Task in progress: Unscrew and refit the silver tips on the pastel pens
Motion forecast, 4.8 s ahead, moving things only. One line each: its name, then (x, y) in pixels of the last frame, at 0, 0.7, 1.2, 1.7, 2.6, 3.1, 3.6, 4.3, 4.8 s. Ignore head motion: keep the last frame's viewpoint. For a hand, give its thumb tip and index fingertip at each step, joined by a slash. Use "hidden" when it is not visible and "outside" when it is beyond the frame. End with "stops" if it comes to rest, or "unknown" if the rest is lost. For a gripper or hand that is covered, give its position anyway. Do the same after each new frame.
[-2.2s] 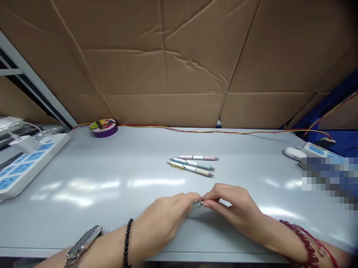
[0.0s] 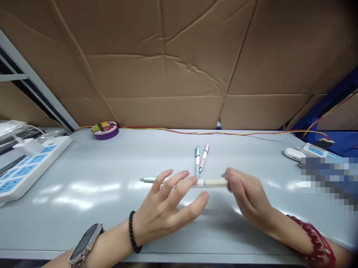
pastel yellow pen: (200, 183) (190, 208) (193, 204) (198, 199) (164, 184) stops
pastel blue pen: (197, 161) (197, 161) (197, 161) (197, 161) (197, 161) (206, 169) (200, 210) (192, 200) (191, 197)
silver pen tip: hidden hidden (205, 202) (208, 197) (228, 170) stops
silver pen tip: (212, 169) (212, 169) (212, 169) (212, 169) (212, 169) hidden hidden (204, 197) (203, 194)
left hand: (191, 198)/(203, 197) (192, 209)/(195, 209) (193, 207)/(195, 211) (190, 205)/(208, 201) (180, 188)/(184, 188) (197, 234)/(201, 236) (201, 222)/(199, 210) (184, 204)/(190, 206) (183, 200)/(193, 197)
right hand: (229, 178)/(231, 194) (206, 198)/(214, 213) (206, 199)/(214, 213) (211, 199)/(209, 200) (226, 163)/(231, 168) (214, 181)/(209, 185) (207, 197)/(218, 211) (202, 200)/(204, 202) (204, 196)/(201, 196)

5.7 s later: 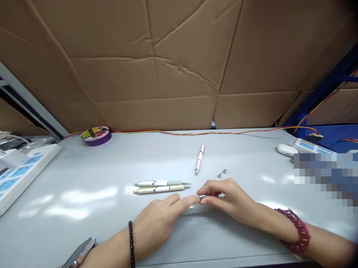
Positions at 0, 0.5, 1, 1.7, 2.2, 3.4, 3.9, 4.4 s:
pastel blue pen: (191, 201) (181, 200) (173, 196) (165, 193) stops
pastel pink pen: (200, 159) (200, 159) (200, 159) (192, 180) (186, 230) (185, 218) (184, 213) (179, 206)
silver pen tip: (201, 198) (210, 185) hidden hidden (204, 179) stops
silver pen tip: (197, 172) (197, 172) (197, 172) (228, 181) (205, 219) (199, 209) (199, 205) (225, 174)
left hand: (172, 212)/(196, 202) (166, 203)/(190, 196) (170, 195)/(179, 190) (180, 215)/(189, 224) (189, 227)/(191, 230) (188, 220)/(187, 221) (186, 216)/(194, 207) (178, 206)/(191, 203)
right hand: (202, 200)/(199, 202) (213, 183)/(213, 188) (222, 187)/(206, 185) (212, 183)/(206, 182) (206, 224)/(212, 227) (204, 214)/(202, 215) (203, 206)/(200, 205) (226, 178)/(221, 180)

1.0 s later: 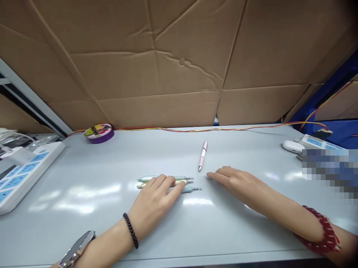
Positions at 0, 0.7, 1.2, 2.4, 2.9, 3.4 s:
pastel blue pen: (176, 191) (168, 188) stops
pastel pink pen: (202, 155) (196, 175) (190, 224) (189, 212) (188, 207) (182, 200)
silver pen tip: (200, 169) (233, 177) (209, 214) (203, 204) (203, 200) (228, 170)
left hand: (174, 190)/(182, 185) (185, 210)/(194, 219) (193, 221)/(196, 224) (192, 215)/(191, 216) (190, 211)/(198, 201) (182, 201)/(195, 198)
right hand: (226, 182)/(209, 180) (217, 178)/(211, 177) (210, 219)/(217, 221) (209, 208)/(206, 209) (207, 201)/(204, 200) (230, 173)/(225, 175)

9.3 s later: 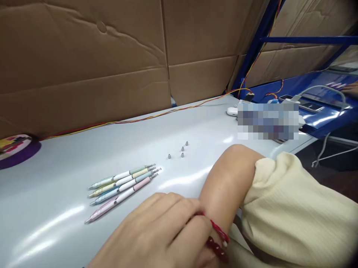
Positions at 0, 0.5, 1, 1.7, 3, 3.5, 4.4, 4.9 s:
left hand: (214, 245)/(212, 231) outside (136, 253)/outside (155, 226)/(154, 244) (160, 238)/(165, 244) (153, 226)/(160, 230) (162, 231)/(165, 241) (153, 229)/(159, 235)

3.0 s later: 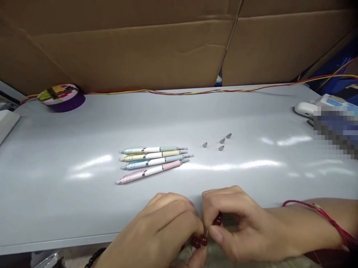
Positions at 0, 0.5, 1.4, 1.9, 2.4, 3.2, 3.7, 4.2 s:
left hand: (193, 237)/(201, 249) (189, 223)/(197, 231) (201, 236)/(205, 251) (193, 229)/(200, 241) (188, 232)/(192, 241) (200, 228)/(187, 243) (225, 250)/(218, 258) (195, 223)/(201, 224)
right hand: (211, 237)/(220, 244) (204, 233)/(206, 227) (220, 240)/(218, 246) (213, 237)/(211, 234) (215, 239)/(211, 237) (216, 231)/(221, 236) unknown

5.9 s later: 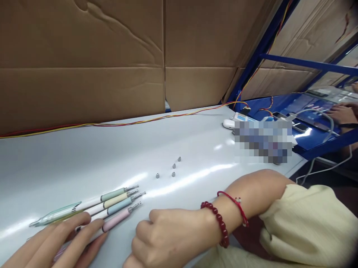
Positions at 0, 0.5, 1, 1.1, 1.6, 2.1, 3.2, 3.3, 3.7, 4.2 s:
pastel pink pen: hidden hidden (96, 252) (100, 250) (117, 244) (117, 245) (126, 235) (127, 234) (115, 248) outside
silver pen tip: (158, 176) (157, 182) (155, 191) (148, 208) (134, 237) (141, 228) (147, 221) (148, 221) (148, 220) (154, 222)
right hand: (136, 256)/(143, 259) (147, 188)/(140, 179) (153, 193)/(146, 196) (151, 211)/(139, 214) (142, 238)/(126, 256) (133, 262)/(139, 235) (138, 254)/(147, 219) (140, 241)/(144, 221) (141, 231)/(154, 228) (141, 215)/(165, 236)

